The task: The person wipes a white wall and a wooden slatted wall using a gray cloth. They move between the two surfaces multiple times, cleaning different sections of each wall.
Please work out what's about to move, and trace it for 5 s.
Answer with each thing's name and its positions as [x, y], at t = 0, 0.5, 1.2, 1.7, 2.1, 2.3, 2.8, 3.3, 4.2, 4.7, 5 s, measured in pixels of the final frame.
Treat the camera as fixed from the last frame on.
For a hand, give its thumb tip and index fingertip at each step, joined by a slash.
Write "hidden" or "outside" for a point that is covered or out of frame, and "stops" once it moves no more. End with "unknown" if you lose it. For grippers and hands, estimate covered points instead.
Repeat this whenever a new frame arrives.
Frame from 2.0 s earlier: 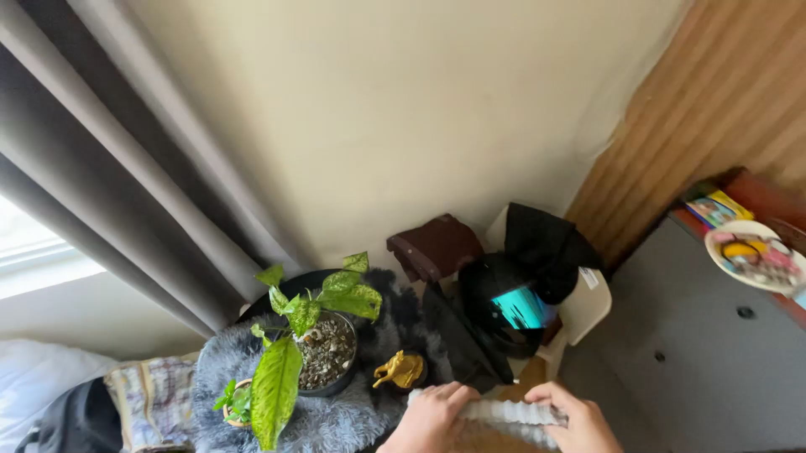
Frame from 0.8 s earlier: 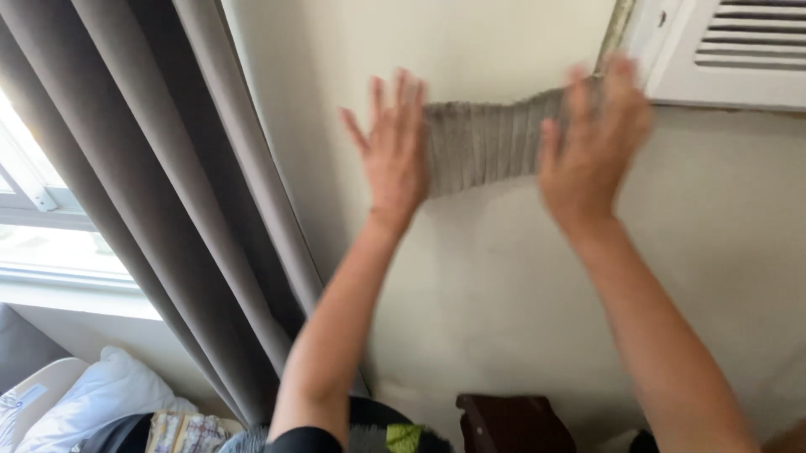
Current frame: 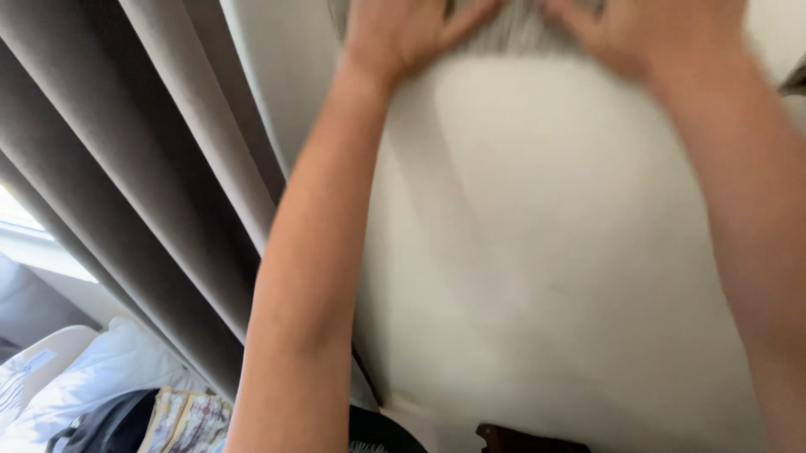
gray ribbed cloth: [519, 25] [435, 148] [448, 111] [375, 119] [452, 300] [512, 242] hidden hidden [653, 327] [647, 272] [574, 380]
left hand: [498, 43]/[481, 2] [433, 170]/[435, 110] [430, 124]/[430, 66] [360, 135]/[320, 66] [432, 321]/[421, 273] [496, 260]/[479, 208] unknown

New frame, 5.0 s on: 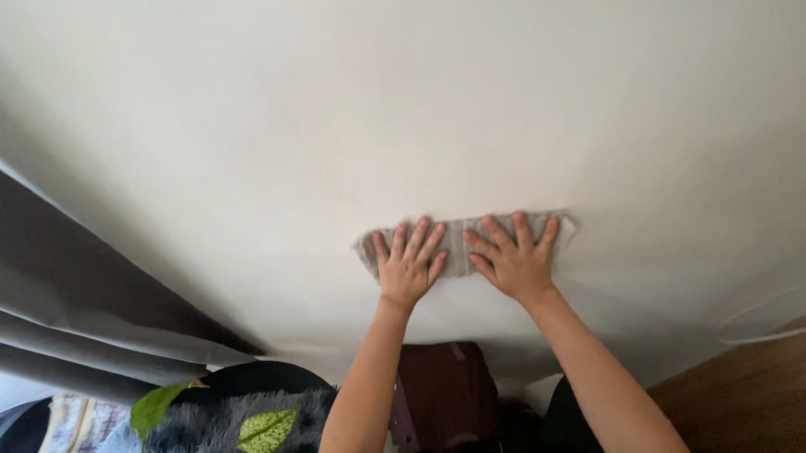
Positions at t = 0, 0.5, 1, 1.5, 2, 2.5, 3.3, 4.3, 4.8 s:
gray ribbed cloth: [460, 247] [506, 235] [553, 120] [530, 355] [614, 266] [698, 234] [552, 151] [440, 296] [357, 89]
left hand: [446, 254]/[448, 226] [492, 238]/[498, 209] [536, 125]/[535, 72] [506, 362]/[516, 347] [601, 278]/[620, 245] [693, 231]/[742, 200] [538, 158]/[550, 117] [431, 298]/[404, 275] [341, 79]/[294, 44]
right hand: [472, 254]/[460, 230] [518, 243]/[516, 215] [569, 135]/[572, 86] [546, 360]/[541, 342] [626, 274]/[637, 243] [690, 249]/[737, 222] [572, 167]/[593, 111] [450, 313]/[447, 288] [359, 88]/[370, 43]

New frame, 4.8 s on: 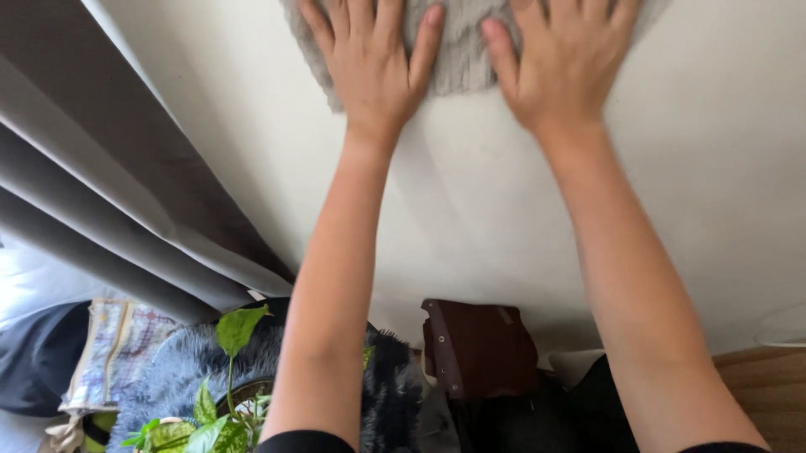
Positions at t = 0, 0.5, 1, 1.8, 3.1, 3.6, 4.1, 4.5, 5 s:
gray ribbed cloth: [463, 38] [442, 240] outside hidden hidden hidden hidden hidden hidden
left hand: [444, 24]/outside [444, 238]/[408, 205] outside outside unknown
right hand: [473, 36]/outside [461, 259]/[457, 238] outside unknown

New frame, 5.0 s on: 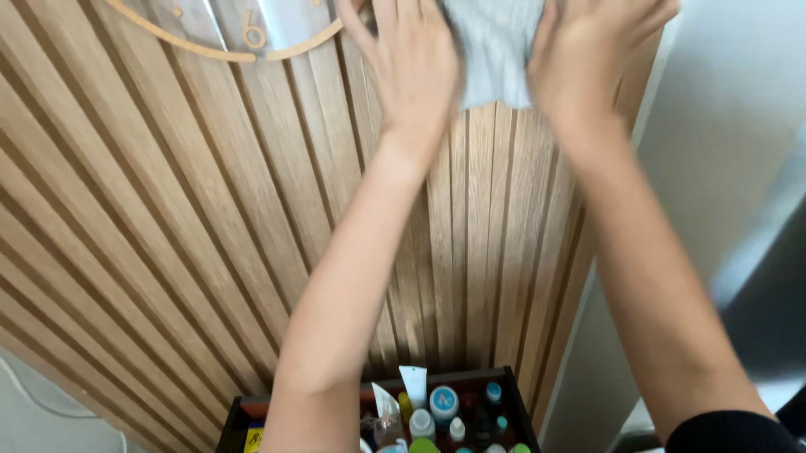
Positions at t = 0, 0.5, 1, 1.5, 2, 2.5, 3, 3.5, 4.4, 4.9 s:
gray ribbed cloth: [530, 150] [499, 147] [476, 260] [380, 111] [391, 287] [329, 153] [314, 221] [334, 278] [276, 280] [306, 296]

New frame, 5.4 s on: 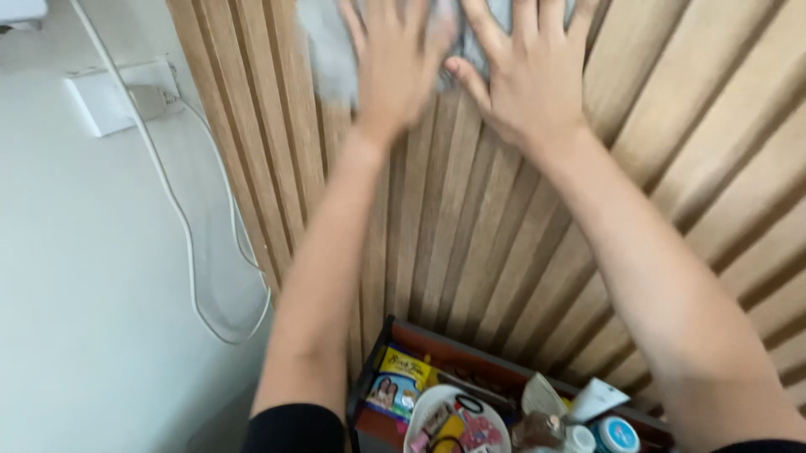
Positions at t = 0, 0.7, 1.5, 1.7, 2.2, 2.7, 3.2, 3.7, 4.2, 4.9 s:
gray ribbed cloth: [447, 31] [440, 259] [358, 58] [363, 139] [358, 299] [279, 39] [313, 269] [357, 330] [464, 439] [784, 325]
right hand: [443, 54]/outside [480, 284]/[457, 261] [351, 112]/[357, 21] [365, 199]/[360, 126] [401, 334]/[380, 322] [312, 115]/[283, 34] [350, 291]/[317, 267] [389, 347]/[372, 341] outside/[484, 360] outside

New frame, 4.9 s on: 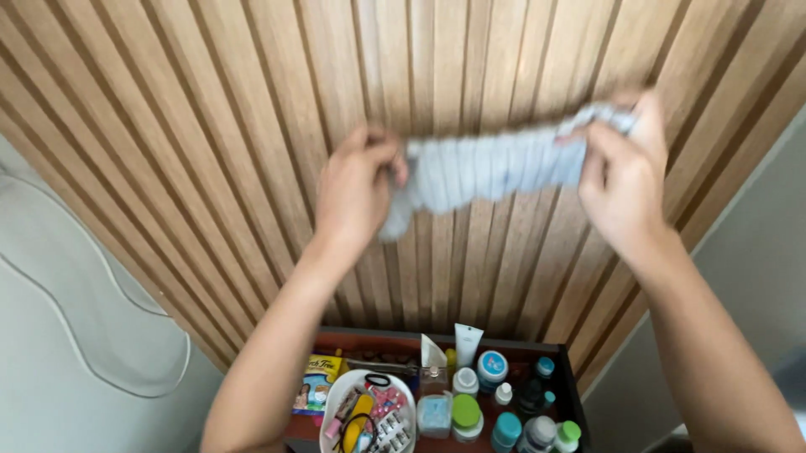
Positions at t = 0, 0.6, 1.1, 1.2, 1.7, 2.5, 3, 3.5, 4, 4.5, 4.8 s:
gray ribbed cloth: [491, 167] [476, 86] [491, 223] [507, 195] [636, 26] [589, 243] [737, 53] [646, 255] [643, 272] [604, 173] [568, 276]
left hand: [375, 170]/[399, 167] [482, 110]/[418, 64] [506, 236]/[467, 200] [519, 217]/[478, 174] [654, 45]/outside [551, 251]/[573, 230] [754, 85]/[738, 4] [623, 279]/[644, 224] [608, 274]/[617, 237] [605, 200]/[586, 137] [555, 301]/[562, 254]
right hand: [594, 136]/[564, 139] [504, 85]/[517, 36] [533, 237]/[523, 205] [557, 202]/[551, 177] [659, 38]/outside [614, 254]/[633, 226] [766, 64]/outside [666, 271]/[681, 240] [661, 294]/[683, 263] [622, 171]/[643, 143] [585, 277]/[593, 250]

